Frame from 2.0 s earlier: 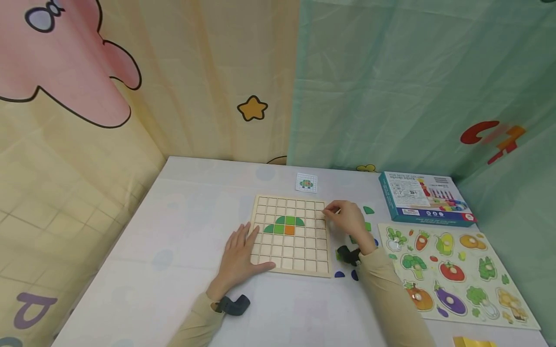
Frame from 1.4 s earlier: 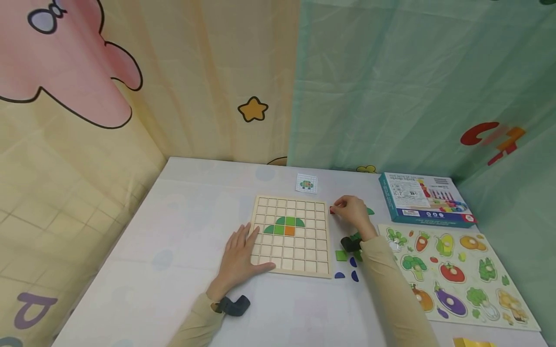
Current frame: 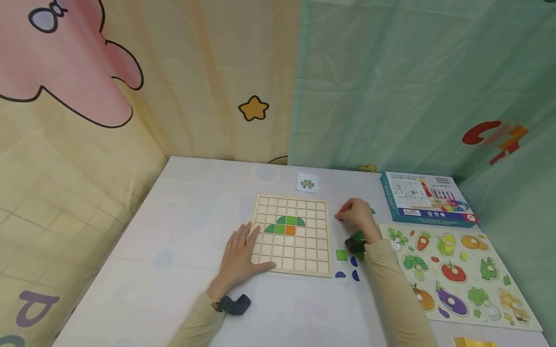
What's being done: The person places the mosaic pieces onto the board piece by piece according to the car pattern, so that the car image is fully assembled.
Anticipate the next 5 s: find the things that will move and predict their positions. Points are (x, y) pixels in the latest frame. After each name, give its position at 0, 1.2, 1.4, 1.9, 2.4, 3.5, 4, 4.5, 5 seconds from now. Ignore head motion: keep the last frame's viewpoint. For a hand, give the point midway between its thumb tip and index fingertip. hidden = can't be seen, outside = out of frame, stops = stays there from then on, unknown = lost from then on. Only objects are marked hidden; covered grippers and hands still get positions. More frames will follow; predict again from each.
red quarter-circle tile: (338, 215) (303, 226) (302, 225) (299, 231) stops
right hand: (339, 214) (300, 230) (298, 230) (298, 231) (300, 233) (354, 213) (368, 212) stops

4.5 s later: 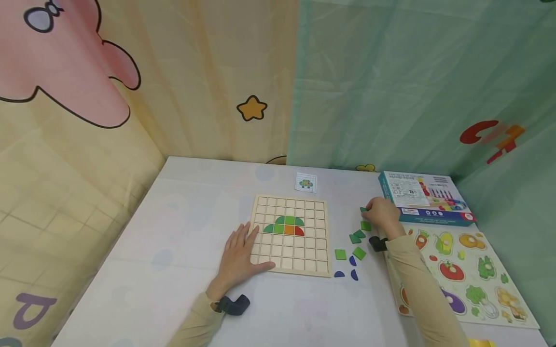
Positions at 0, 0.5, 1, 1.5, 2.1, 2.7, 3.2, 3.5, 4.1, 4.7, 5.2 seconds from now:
dark green quarter-circle tile: (364, 210) (364, 210) (350, 211) (320, 225) (310, 231) stops
right hand: (365, 214) (366, 215) (349, 213) (319, 226) (307, 231) (308, 232) (309, 233) (310, 233) (316, 233) (358, 228) (361, 234)

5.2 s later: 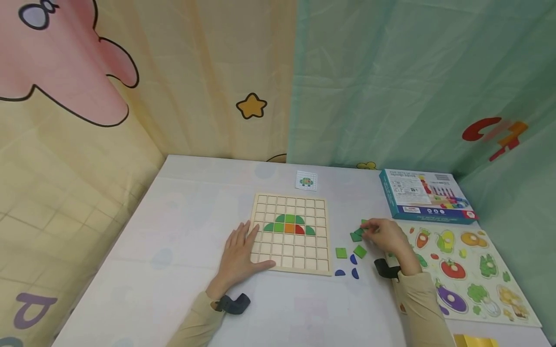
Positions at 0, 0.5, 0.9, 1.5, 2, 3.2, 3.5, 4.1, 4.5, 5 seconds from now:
dark green quarter-circle tile: (359, 232) (358, 232) (355, 228) (356, 227) (335, 226) (267, 234) stops
right hand: (361, 233) (360, 233) (355, 231) (354, 230) (331, 230) (267, 236) (267, 236) (267, 241) (268, 239) (299, 235)

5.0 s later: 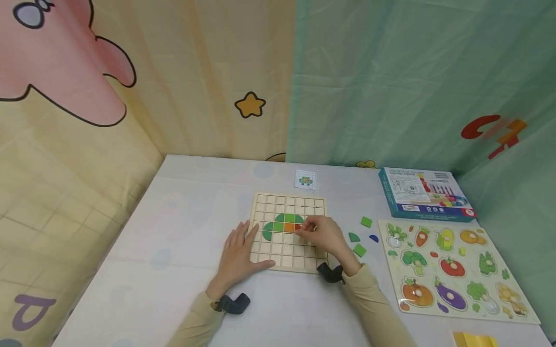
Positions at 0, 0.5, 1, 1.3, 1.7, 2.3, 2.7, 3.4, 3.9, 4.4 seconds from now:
light green square tile: (341, 252) (341, 252) (341, 252) (340, 250) (341, 250) (340, 248) (319, 242) (279, 236) stops
right hand: (299, 235) (344, 237) (342, 254) (343, 253) (343, 253) (342, 249) (321, 243) (280, 236) stops

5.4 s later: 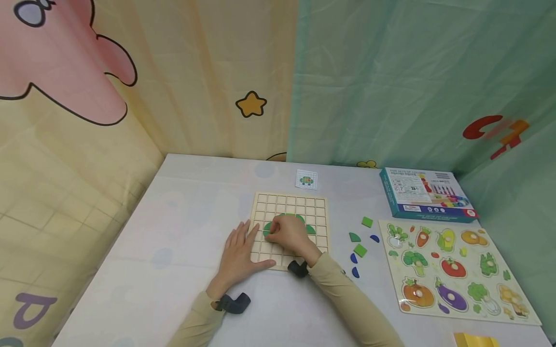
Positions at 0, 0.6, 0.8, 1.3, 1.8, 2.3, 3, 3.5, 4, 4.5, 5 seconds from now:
light green square tile: (360, 250) (360, 250) (360, 250) (360, 250) (361, 249) (363, 250) (362, 251) (346, 240) (300, 240) (289, 237) (288, 237)
right hand: (267, 237) (287, 234) (312, 230) (356, 242) (362, 254) (363, 254) (363, 255) (345, 245) (299, 241) (288, 238) (288, 236)

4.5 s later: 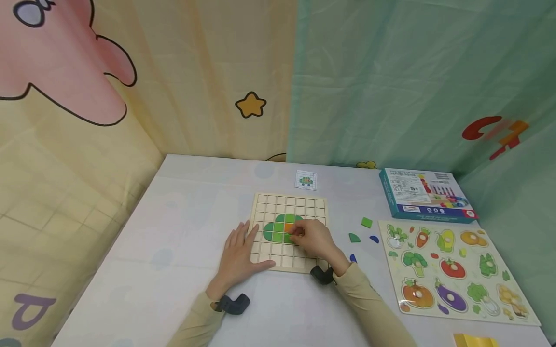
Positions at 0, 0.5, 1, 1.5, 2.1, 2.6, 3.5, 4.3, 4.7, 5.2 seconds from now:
light green square tile: (367, 223) (367, 223) (367, 223) (367, 223) (367, 223) (366, 223) (366, 222) (362, 223) (335, 229) (306, 241)
right hand: (288, 239) (288, 237) (288, 237) (289, 240) (321, 237) (360, 226) (367, 225) (361, 225) (335, 232) (305, 241)

